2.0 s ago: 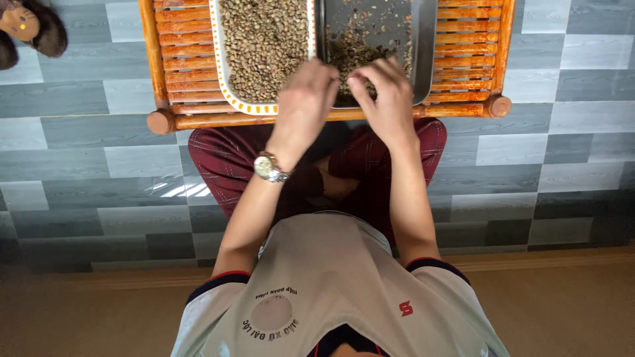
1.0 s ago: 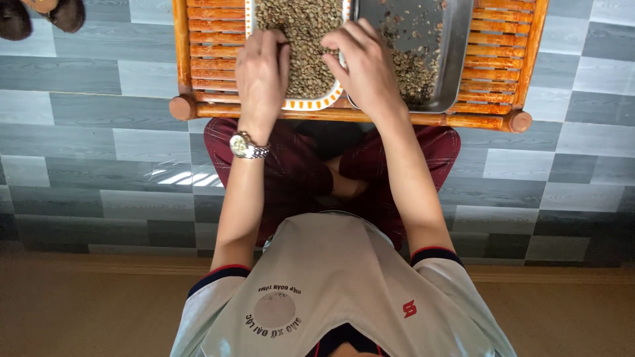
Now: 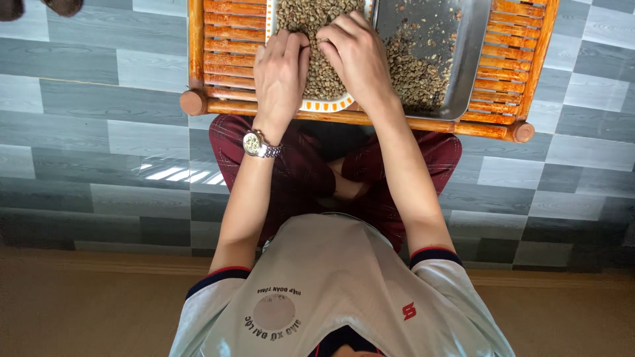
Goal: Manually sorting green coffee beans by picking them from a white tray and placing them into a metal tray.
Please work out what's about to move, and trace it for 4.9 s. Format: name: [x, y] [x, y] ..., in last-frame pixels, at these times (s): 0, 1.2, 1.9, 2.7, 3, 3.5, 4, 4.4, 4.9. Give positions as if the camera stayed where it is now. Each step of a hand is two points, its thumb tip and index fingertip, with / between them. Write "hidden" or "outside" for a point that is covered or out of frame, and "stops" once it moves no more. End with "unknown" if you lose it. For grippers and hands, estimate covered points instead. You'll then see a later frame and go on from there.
green coffee bean: [319, 40] [420, 61] hidden hidden hidden hidden hidden hidden hidden
green coffee bean: hidden hidden hidden hidden hidden hidden [324, 66] [379, 58] [418, 67]
right hand: [322, 43]/[322, 39] [421, 72]/[422, 58] [349, 21]/outside [320, 17]/[320, 8] [324, 56]/[326, 54] [332, 73]/[331, 59] [329, 68]/[330, 65] [382, 65]/[381, 57] [418, 70]/[423, 65]

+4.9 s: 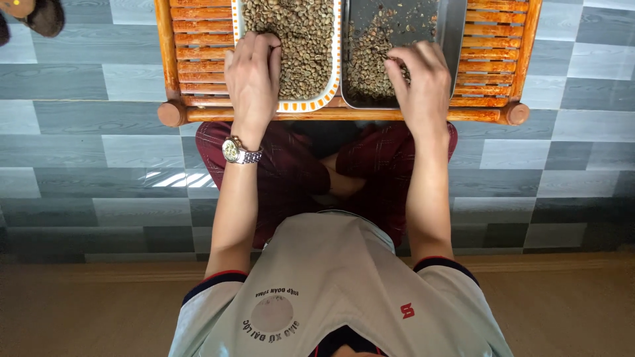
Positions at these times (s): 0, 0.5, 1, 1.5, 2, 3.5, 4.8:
green coffee bean: hidden hidden [301, 68] [389, 62] [403, 64] hidden hidden
green coffee bean: hidden hidden hidden hidden hidden [292, 69] [332, 68]
left hand: [276, 46]/[275, 45] [272, 47]/[271, 45] [272, 48]/[272, 46] [279, 49]/[279, 48] [290, 52]/[290, 51] [276, 50]/[276, 50] [280, 51]/[279, 50]
right hand: [388, 59]/[391, 54] [307, 73]/[307, 62] [306, 70]/[306, 69] [392, 65]/[391, 64] [404, 66]/[409, 64] [297, 72]/[296, 69] [332, 71]/[331, 66]

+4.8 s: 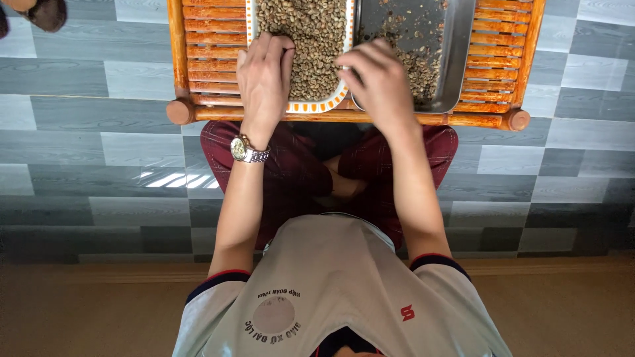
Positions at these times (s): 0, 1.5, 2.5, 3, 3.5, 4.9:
green coffee bean: [339, 66] [396, 65] hidden hidden hidden hidden
left hand: [289, 48]/[288, 46] [292, 51]/[291, 51] [310, 25]/[307, 14] [310, 74]/[311, 56] [319, 70]/[310, 59] [289, 37]/[293, 30]
right hand: [339, 69]/[339, 64] [398, 68]/[398, 62] [392, 75]/[392, 70] [392, 75]/[393, 70] [393, 76]/[394, 72] [318, 24]/[319, 12]

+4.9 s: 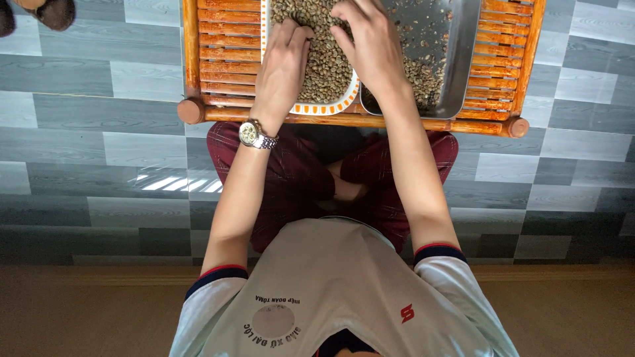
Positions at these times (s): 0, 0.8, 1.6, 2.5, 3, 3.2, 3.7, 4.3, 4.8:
green coffee bean: hidden [326, 27] [421, 67] hidden hidden hidden hidden hidden hidden
green coffee bean: hidden hidden hidden hidden hidden [308, 41] [369, 51] [432, 71] hidden
left hand: [306, 40]/[311, 33] [308, 42]/[311, 34] [314, 43]/[318, 34] [295, 49]/[308, 29] [295, 49]/[301, 21] [296, 50]/[302, 23] [294, 52]/[307, 28] [324, 50]/[323, 36] [315, 50]/[318, 39]
right hand: [335, 28]/[337, 17] [327, 29]/[328, 26] [422, 71]/[424, 60] [325, 50]/[320, 35] [317, 45]/[315, 31] [316, 46]/[315, 36] [371, 55]/[370, 46] [431, 75]/[434, 67] [417, 62]/[421, 54]

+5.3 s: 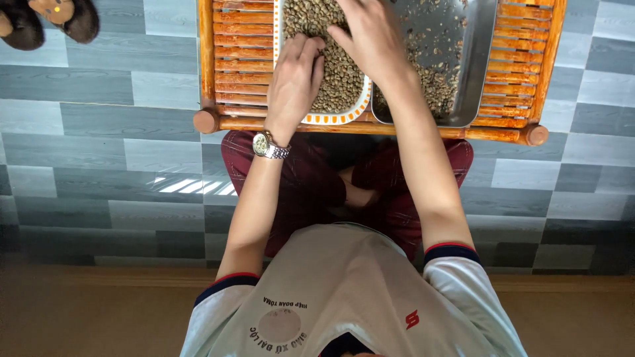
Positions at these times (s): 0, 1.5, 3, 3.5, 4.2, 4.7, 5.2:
green coffee bean: hidden hidden [324, 59] [422, 73] hidden hidden hidden
left hand: [318, 57]/[321, 47] [314, 58]/[319, 49] [311, 58]/[318, 43] [318, 61]/[328, 49] [328, 62]/[339, 53] [314, 66]/[333, 45] [310, 63]/[321, 33]
right hand: [333, 28]/outside [337, 72]/[330, 48] [329, 63]/[328, 58] [422, 77]/[425, 68] [428, 87]/[435, 75] [379, 80]/[382, 67] [332, 71]/[326, 57]

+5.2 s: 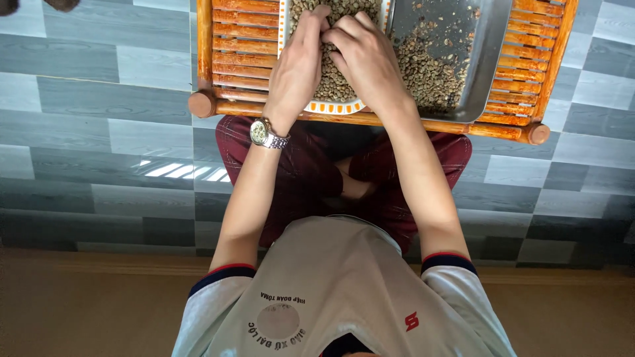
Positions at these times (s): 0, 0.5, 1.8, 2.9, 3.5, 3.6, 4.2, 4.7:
green coffee bean: hidden hidden hidden [346, 38] [345, 39] [345, 40] [347, 44] [395, 76]
left hand: [312, 42]/[327, 9] [310, 47]/[327, 7] [342, 53]/[342, 41] [335, 51]/[335, 44] [334, 51]/[337, 38] [335, 51]/[339, 39] [335, 50]/[335, 47] [335, 50]/[338, 49]
right hand: [334, 52]/[330, 36] [332, 49]/[331, 41] [416, 68]/[418, 65] [351, 42]/[350, 36] [350, 43]/[350, 36] [350, 43]/[349, 36] [350, 46]/[352, 43] [394, 76]/[398, 74]

